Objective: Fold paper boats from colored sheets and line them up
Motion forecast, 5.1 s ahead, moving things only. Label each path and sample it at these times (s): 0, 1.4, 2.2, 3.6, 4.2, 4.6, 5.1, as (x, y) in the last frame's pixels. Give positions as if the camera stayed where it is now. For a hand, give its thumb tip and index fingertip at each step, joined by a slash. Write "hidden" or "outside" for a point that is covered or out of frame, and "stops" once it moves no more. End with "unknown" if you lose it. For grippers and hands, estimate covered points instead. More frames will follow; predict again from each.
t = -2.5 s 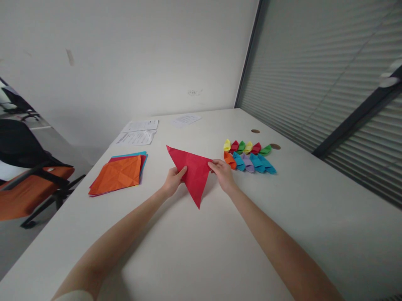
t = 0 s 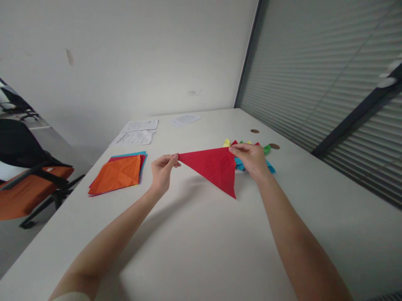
red paper sheet: (214, 166) (202, 169) (201, 170) (180, 151) (202, 165) (204, 163) (204, 178)
left hand: (177, 155)/(178, 160) (199, 173)/(195, 175) (197, 174)/(190, 184) (179, 156)/(177, 164) (178, 155)/(178, 164) (172, 154)/(175, 159) (197, 185)/(202, 177)
right hand: (227, 148)/(229, 147) (215, 153)/(215, 152) (215, 152)/(215, 152) (211, 157)/(211, 163) (210, 164)/(212, 165) (211, 165)/(214, 165) (208, 176)/(208, 171)

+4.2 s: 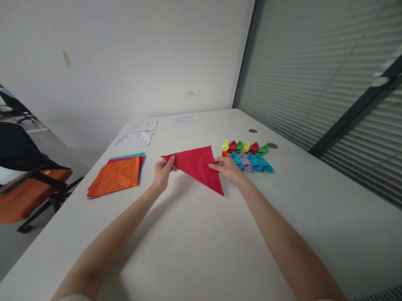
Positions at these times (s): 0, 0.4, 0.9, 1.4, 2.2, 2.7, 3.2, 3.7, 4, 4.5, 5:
red paper sheet: (199, 166) (202, 164) (202, 179) (196, 179) (196, 176) (196, 176) (193, 175) (197, 174) (193, 172) (192, 168) (189, 167)
left hand: (175, 156)/(176, 165) (170, 155)/(172, 161) (195, 186)/(200, 178) (194, 189)/(197, 180) (194, 191)/(196, 183) (194, 192)/(195, 184) (192, 190)/(194, 187) (190, 181)/(191, 180) (191, 179)/(190, 174) (188, 180)/(188, 177) (186, 179)/(187, 177)
right hand: (207, 165)/(210, 166) (209, 165)/(212, 166) (206, 177)/(206, 171) (194, 189)/(194, 174) (198, 192)/(198, 183) (200, 190)/(202, 189) (197, 187)/(196, 190) (199, 179)/(199, 180) (199, 179)/(196, 179) (201, 180)/(197, 178) (205, 176)/(203, 174)

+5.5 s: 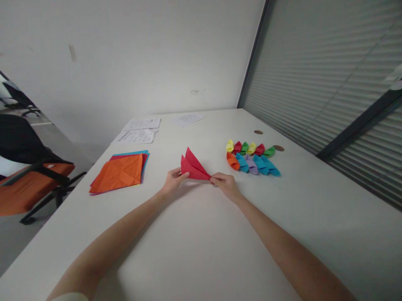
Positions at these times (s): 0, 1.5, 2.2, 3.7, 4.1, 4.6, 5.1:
red paper sheet: (194, 168) (200, 191) (204, 178) (205, 162) (206, 166) (204, 168) (201, 166)
left hand: (189, 172)/(189, 172) (194, 171)/(194, 175) (205, 164)/(206, 165) (194, 155)/(193, 155) stops
right hand: (210, 178)/(210, 181) (200, 179)/(198, 179) (207, 153)/(207, 156) (226, 142)/(225, 144) (227, 142)/(228, 145) (224, 144)/(226, 150) (221, 148)/(221, 148)

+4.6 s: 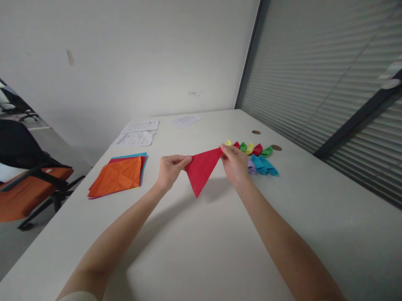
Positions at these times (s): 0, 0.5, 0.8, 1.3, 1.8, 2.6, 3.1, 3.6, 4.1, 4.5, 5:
red paper sheet: (200, 169) (198, 167) (200, 168) (204, 168) (206, 158) (198, 161) stops
left hand: (193, 158)/(192, 159) (191, 157)/(190, 158) (192, 158)/(190, 158) (194, 159)/(194, 158) (189, 155)/(185, 147) (188, 157)/(190, 161) (188, 156)/(188, 158) (188, 157)/(188, 165) (187, 157)/(187, 166) (187, 156)/(185, 167) (187, 157)/(189, 164)

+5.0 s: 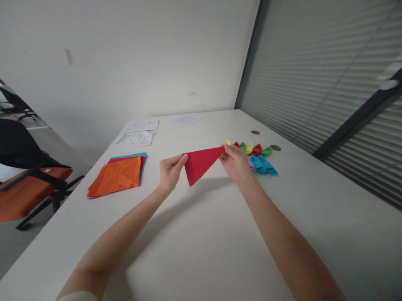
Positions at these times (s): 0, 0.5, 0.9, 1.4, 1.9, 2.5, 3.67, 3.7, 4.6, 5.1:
red paper sheet: (199, 162) (198, 163) (199, 174) (203, 181) (204, 181) (214, 167) (216, 164) (216, 164) (219, 167) (217, 164)
left hand: (187, 157)/(189, 163) (185, 156)/(186, 164) (194, 164)/(193, 173) (202, 170)/(201, 179) (202, 170)/(202, 177) (198, 167)/(200, 170) (193, 159)/(193, 158) (193, 159)/(193, 158) (197, 165)/(193, 149) (196, 162)/(194, 160)
right hand: (224, 145)/(226, 148) (224, 145)/(227, 149) (213, 154)/(213, 153) (201, 167)/(200, 171) (206, 164)/(206, 167) (219, 151)/(221, 155) (221, 147)/(223, 150) (221, 147)/(223, 150) (219, 149)/(222, 155) (221, 146)/(215, 146)

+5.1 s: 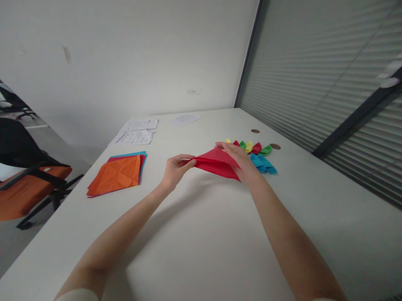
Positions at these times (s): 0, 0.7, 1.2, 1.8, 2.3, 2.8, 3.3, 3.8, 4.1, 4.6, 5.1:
red paper sheet: (217, 162) (214, 157) (214, 153) (209, 161) (207, 175) (203, 179) (200, 178) (200, 177) (198, 177) (188, 174) (190, 176)
left hand: (196, 160)/(195, 159) (197, 163)/(195, 161) (177, 148)/(178, 149) (191, 162)/(191, 159) (207, 193)/(207, 184) (202, 202)/(203, 188) (199, 198)/(200, 188) (204, 205)/(203, 189) (205, 204)/(202, 190) (193, 189)/(195, 185) (193, 187)/(192, 190)
right hand: (222, 144)/(216, 144) (219, 148)/(220, 155) (221, 146)/(224, 156) (217, 150)/(220, 156) (207, 178)/(208, 177) (215, 192)/(207, 188) (212, 190)/(208, 190) (210, 172)/(212, 178) (209, 172)/(209, 173) (204, 186)/(199, 183) (202, 179)/(206, 184)

